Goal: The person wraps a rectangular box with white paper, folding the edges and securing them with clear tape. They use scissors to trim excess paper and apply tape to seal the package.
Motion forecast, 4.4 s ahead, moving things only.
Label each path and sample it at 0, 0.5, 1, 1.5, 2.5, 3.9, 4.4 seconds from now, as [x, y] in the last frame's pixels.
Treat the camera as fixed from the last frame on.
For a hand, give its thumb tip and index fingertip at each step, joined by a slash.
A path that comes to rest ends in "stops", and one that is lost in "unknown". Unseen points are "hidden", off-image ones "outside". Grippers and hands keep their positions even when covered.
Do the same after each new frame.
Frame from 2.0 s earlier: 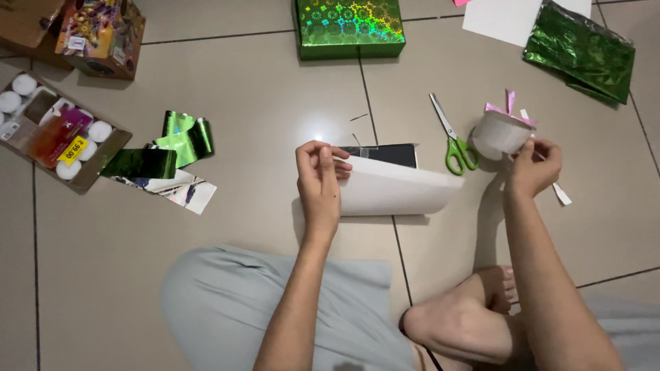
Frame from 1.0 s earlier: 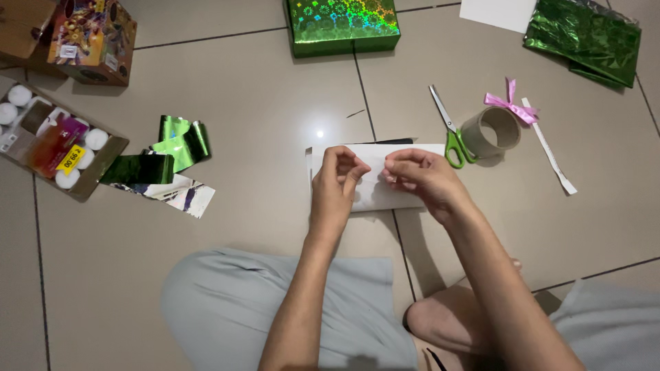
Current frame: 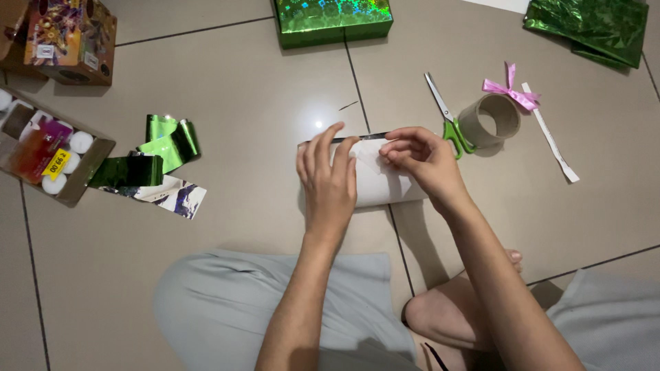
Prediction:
green-handled scissors: [450, 121] [450, 121] [454, 120] [441, 111] [375, 157] [440, 142] [440, 142]
piece of clear tape: [369, 159] [367, 163] [362, 141] [355, 131] hidden [364, 164] [373, 155]
left hand: [357, 162]/[353, 138] [357, 153]/[340, 139] [341, 147]/[342, 146] [331, 144]/[338, 141] [325, 144]/[333, 135] [354, 160]/[349, 151] [359, 174]/[360, 142]
right hand: [392, 152]/[389, 138] [406, 142]/[406, 119] [448, 145]/[464, 141] [436, 137]/[450, 132] [381, 178]/[398, 191] [383, 161]/[386, 149] [378, 152]/[378, 152]

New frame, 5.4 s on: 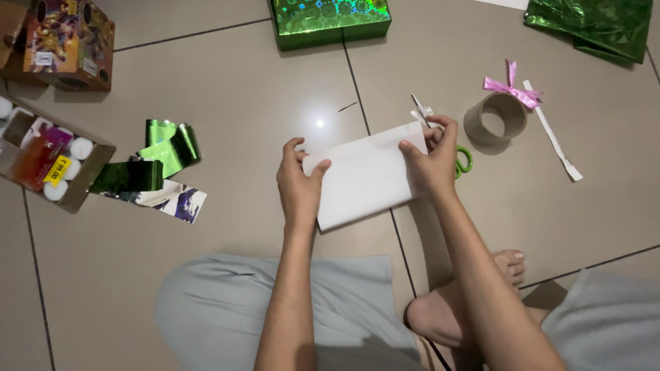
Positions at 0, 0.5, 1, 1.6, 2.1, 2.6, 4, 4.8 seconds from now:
piece of clear tape: [419, 116] [396, 113] [398, 127] [360, 134] [361, 132] hidden [357, 134] [331, 145]
left hand: [330, 164]/[303, 140] [329, 164]/[316, 154] [325, 155]/[317, 160] [327, 156]/[313, 144] [332, 152]/[320, 158] [329, 151]/[318, 157] [372, 213]/[345, 150] [368, 214]/[341, 154]
right hand: [404, 145]/[429, 119] [391, 138]/[406, 106] [394, 134]/[411, 115] [367, 152]/[369, 117] [370, 140]/[378, 112] [367, 169]/[368, 140] [366, 174]/[366, 135] [380, 211]/[343, 145]

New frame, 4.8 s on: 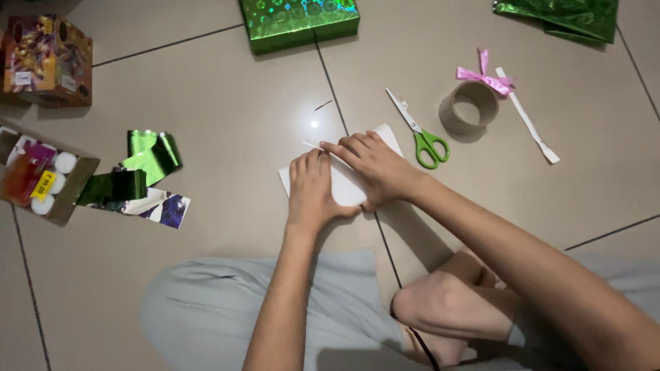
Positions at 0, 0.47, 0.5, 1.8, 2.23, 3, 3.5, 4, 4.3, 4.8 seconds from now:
box wrapped in white paper: [343, 175] [333, 156] [332, 156] [334, 166] [333, 164] [335, 163] stops
piece of clear tape: [311, 143] hidden hidden [339, 91] [338, 158] [331, 160] [329, 160] [330, 157] [329, 155] hidden
left hand: [355, 211]/[324, 152] [324, 161]/[313, 138] [324, 161]/[314, 139] [323, 167]/[317, 163] [325, 163]/[319, 162] [322, 158]/[318, 158] [322, 158]/[319, 157] [318, 155]/[317, 157] stops
right hand: [366, 206]/[323, 142] [343, 184]/[329, 143] [340, 180]/[331, 141] [340, 167]/[350, 92] [350, 149]/[350, 154] [339, 161]/[355, 161] [333, 161]/[358, 158] [337, 156]/[367, 148] [341, 160]/[339, 148] [340, 173]/[330, 147]

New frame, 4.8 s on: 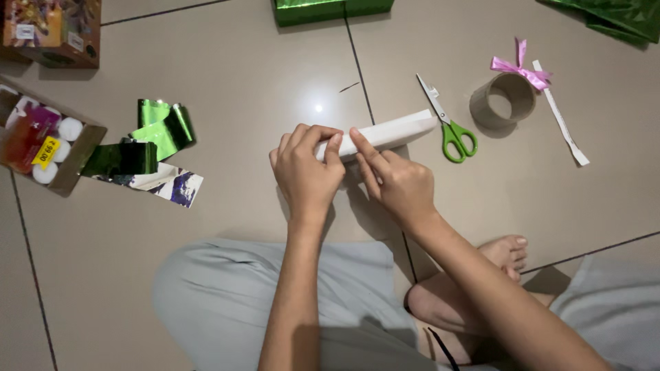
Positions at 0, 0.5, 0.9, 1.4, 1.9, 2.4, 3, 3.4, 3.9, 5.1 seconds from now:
left hand: [338, 136]/[337, 140] [338, 138]/[337, 128] [338, 134]/[336, 130] [341, 136]/[346, 136] [352, 147]/[345, 134] [332, 155]/[336, 131] [343, 155]/[339, 133] [346, 152]/[340, 132] [343, 158]/[340, 130] [349, 150]/[342, 126]
right hand: [361, 159]/[354, 130] [369, 141]/[372, 123] [366, 140]/[367, 130] [365, 142]/[363, 132] [363, 146]/[351, 126] [358, 144]/[356, 129] [360, 142]/[366, 122] [361, 142]/[366, 119] [358, 151]/[364, 118] [373, 137]/[362, 113]

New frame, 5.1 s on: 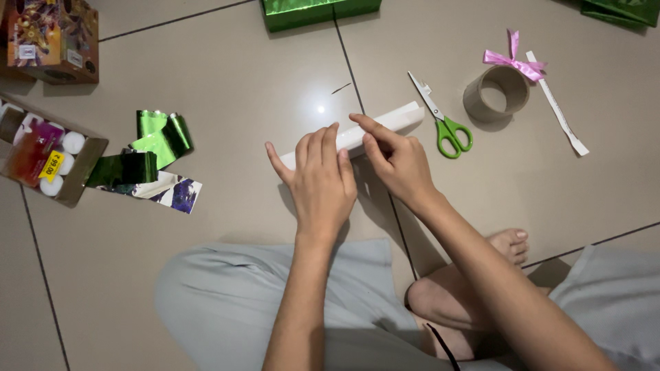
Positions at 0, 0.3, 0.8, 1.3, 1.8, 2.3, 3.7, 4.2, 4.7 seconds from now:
box wrapped in white paper: [351, 141] [350, 140] [350, 143] [346, 143] [352, 150] [351, 155] stops
green-handled scissors: [439, 118] [439, 118] [440, 121] [434, 114] [444, 95] [428, 137] [418, 136] [413, 136] [411, 135]
left hand: [343, 150]/[335, 127] [351, 146]/[345, 139] [345, 141]/[340, 136] [340, 138]/[336, 136] [338, 137]/[342, 139] [339, 135]/[341, 137] [351, 141]/[351, 142] stops
right hand: [367, 137]/[356, 113] [403, 119]/[400, 103] [459, 147]/[480, 132] [455, 139]/[467, 129] [479, 117]/[482, 96] [464, 152]/[466, 125] [453, 146]/[457, 127] [449, 137]/[457, 125] [448, 133]/[457, 125]

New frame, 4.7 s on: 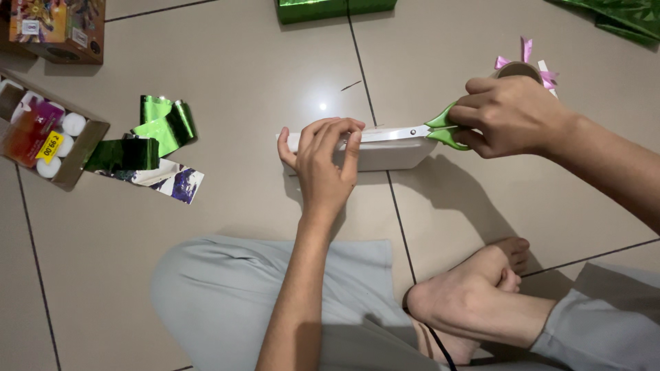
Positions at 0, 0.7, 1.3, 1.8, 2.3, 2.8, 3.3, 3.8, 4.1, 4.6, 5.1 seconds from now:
box wrapped in white paper: [357, 150] [355, 151] [361, 151] [363, 155] [363, 164] [363, 162] [364, 161] [359, 160] [355, 156] [351, 156] [375, 115]
green-handled scissors: [421, 132] [419, 136] [446, 98] [425, 119] [432, 114] [431, 112] [444, 112] stops
left hand: [358, 132]/[362, 134] [334, 127]/[336, 123] [331, 130]/[341, 117] [355, 146]/[356, 141] [363, 157]/[358, 141] [353, 158]/[360, 140] [342, 148]/[362, 139] [260, 132]/[269, 127] [254, 154]/[266, 169] [271, 176]/[268, 165] [244, 176]/[244, 166]
right hand: [457, 131]/[467, 124] [454, 143]/[463, 131] [469, 124]/[478, 112] [433, 141]/[447, 137] [439, 137]/[450, 132] [438, 138]/[450, 132] [415, 134]/[426, 116] [377, 175]/[385, 145] [370, 174]/[389, 150] [368, 175]/[386, 150] [389, 133]/[390, 128]

